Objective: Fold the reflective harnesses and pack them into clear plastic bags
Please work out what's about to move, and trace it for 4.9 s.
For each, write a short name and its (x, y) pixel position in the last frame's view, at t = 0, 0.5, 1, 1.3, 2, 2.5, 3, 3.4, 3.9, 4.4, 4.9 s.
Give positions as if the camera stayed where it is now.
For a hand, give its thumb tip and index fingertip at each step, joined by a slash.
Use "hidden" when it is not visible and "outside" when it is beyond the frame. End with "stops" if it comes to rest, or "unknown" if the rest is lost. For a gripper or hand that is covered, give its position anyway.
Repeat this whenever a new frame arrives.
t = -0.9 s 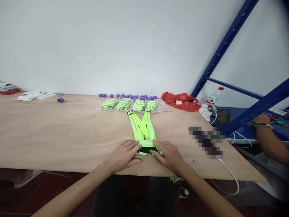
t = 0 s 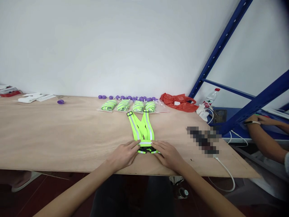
neon green reflective harness: (143, 133) (143, 132) (143, 128) (143, 128) (144, 132) (147, 141) (147, 156) (149, 154) (149, 149) stops
left hand: (136, 151)/(141, 148) (138, 150)/(141, 146) (139, 129)/(138, 133) (139, 127)/(138, 130) (144, 138)/(140, 136) (145, 155)/(143, 145) (141, 177)/(143, 162) (142, 166)/(142, 159) (143, 149)/(140, 148) (143, 148)/(144, 141) (148, 153)/(147, 142)
right hand: (155, 152)/(149, 146) (155, 150)/(150, 145) (152, 132)/(149, 129) (151, 129)/(149, 129) (149, 144)/(149, 137) (152, 156)/(151, 147) (158, 178)/(153, 165) (160, 169)/(157, 161) (157, 150)/(158, 151) (156, 149)/(155, 143) (156, 146)/(151, 142)

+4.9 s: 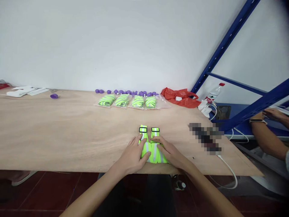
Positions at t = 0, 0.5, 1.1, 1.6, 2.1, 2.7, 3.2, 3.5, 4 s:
neon green reflective harness: (151, 148) (152, 148) (151, 148) (151, 150) (152, 158) (153, 155) (152, 145) (151, 143) (151, 142)
left hand: (149, 152)/(148, 140) (149, 146)/(148, 140) (148, 147)/(148, 142) (151, 160)/(152, 151) (149, 176)/(150, 157) (153, 171)/(151, 155) (150, 134)/(147, 138) (147, 130)/(143, 131) (147, 130)/(144, 134)
right hand: (157, 145)/(152, 141) (158, 141)/(155, 134) (154, 151)/(154, 139) (153, 166)/(151, 144) (157, 176)/(154, 156) (156, 169)/(153, 155) (155, 141)/(153, 140) (154, 135)/(155, 134) (154, 134)/(158, 138)

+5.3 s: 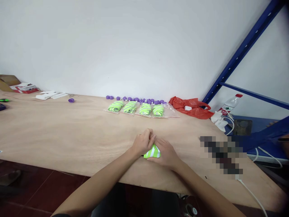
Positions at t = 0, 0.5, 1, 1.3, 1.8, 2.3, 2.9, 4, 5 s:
neon green reflective harness: (153, 151) (154, 146) (155, 132) (156, 131) (155, 131) (155, 132) (155, 133) (154, 130) (156, 129)
left hand: (153, 136)/(152, 135) (152, 137)/(152, 134) (155, 129)/(152, 126) (157, 128)/(157, 127) (160, 131)/(158, 128) (158, 133)/(155, 128) (159, 133)/(158, 130) (161, 132)/(158, 129) (161, 132)/(158, 127)
right hand: (147, 157)/(147, 142) (148, 152)/(149, 140) (152, 137)/(153, 127) (152, 136)/(154, 126) (152, 136)/(154, 126) (151, 138)/(155, 125) (151, 139)/(155, 122) (154, 134)/(154, 121) (155, 133)/(153, 123)

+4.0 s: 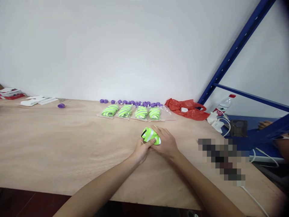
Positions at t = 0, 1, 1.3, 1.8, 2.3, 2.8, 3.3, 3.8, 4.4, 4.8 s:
neon green reflective harness: (151, 136) (153, 135) (151, 135) (155, 134) (182, 128) (184, 128) (183, 128) (182, 128) (182, 129) (170, 133)
clear plastic zip bag: (168, 114) (168, 114) (168, 114) (168, 114) (168, 114) (168, 114) (169, 113) (167, 112) (169, 104) (153, 112)
left hand: (158, 139)/(155, 135) (158, 139)/(155, 133) (156, 138)/(153, 131) (161, 139)/(157, 130) (167, 127)/(167, 116) (167, 119)/(166, 115) (170, 120)/(169, 116) (171, 118)/(169, 114) (163, 105)/(165, 106) (148, 115)/(151, 110)
right hand: (151, 140)/(151, 126) (152, 139)/(149, 129) (151, 140)/(149, 127) (155, 138)/(151, 127) (184, 122)/(179, 123) (187, 122)/(181, 123) (186, 122)/(181, 122) (186, 122)/(180, 122) (185, 122)/(179, 123) (169, 133)/(167, 125)

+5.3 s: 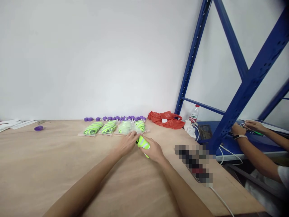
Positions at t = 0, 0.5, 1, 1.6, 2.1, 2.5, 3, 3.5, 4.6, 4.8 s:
neon green reflective harness: (144, 145) (146, 144) (144, 143) (142, 143) (143, 144) (142, 143) (140, 139) (140, 140) (140, 139) (137, 138)
left hand: (132, 141)/(140, 136) (136, 144)/(144, 139) (138, 135)/(138, 133) (142, 140)/(142, 137) (140, 141)/(141, 139) (141, 142)/(141, 139) (136, 138)/(138, 135) (138, 138)/(140, 136) (142, 141)/(142, 140) (140, 140)/(141, 138)
right hand: (141, 148)/(141, 135) (142, 145)/(144, 132) (141, 144)/(143, 133) (139, 145)/(146, 130) (138, 144)/(148, 132) (138, 148)/(148, 130) (141, 140)/(146, 134) (142, 139)/(142, 137) (143, 139)/(146, 139) (142, 141)/(144, 137)

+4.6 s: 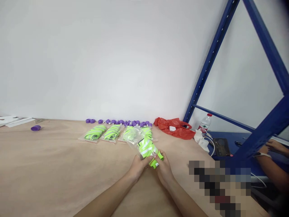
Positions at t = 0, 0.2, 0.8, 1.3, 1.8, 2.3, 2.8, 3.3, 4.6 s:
neon green reflective harness: (149, 151) (147, 150) (142, 147) (141, 144) (138, 142) (153, 158) (151, 175) (151, 175) (151, 178)
clear plastic zip bag: (137, 139) (136, 138) (137, 142) (140, 143) (139, 144) (153, 157) (152, 174) (152, 173) (153, 176)
left hand: (154, 155)/(153, 153) (151, 154)/(151, 150) (152, 156)/(151, 151) (153, 156)/(151, 151) (147, 154)/(147, 153) (144, 145)/(143, 144) (147, 147)/(147, 154) (143, 148)/(144, 153) (146, 151)/(146, 155)
right hand: (154, 152)/(156, 150) (153, 154)/(154, 148) (152, 154)/(151, 152) (152, 157)/(151, 151) (155, 154)/(157, 144) (161, 149)/(157, 150) (158, 149)/(158, 155) (159, 150)/(160, 155) (156, 151)/(157, 156)

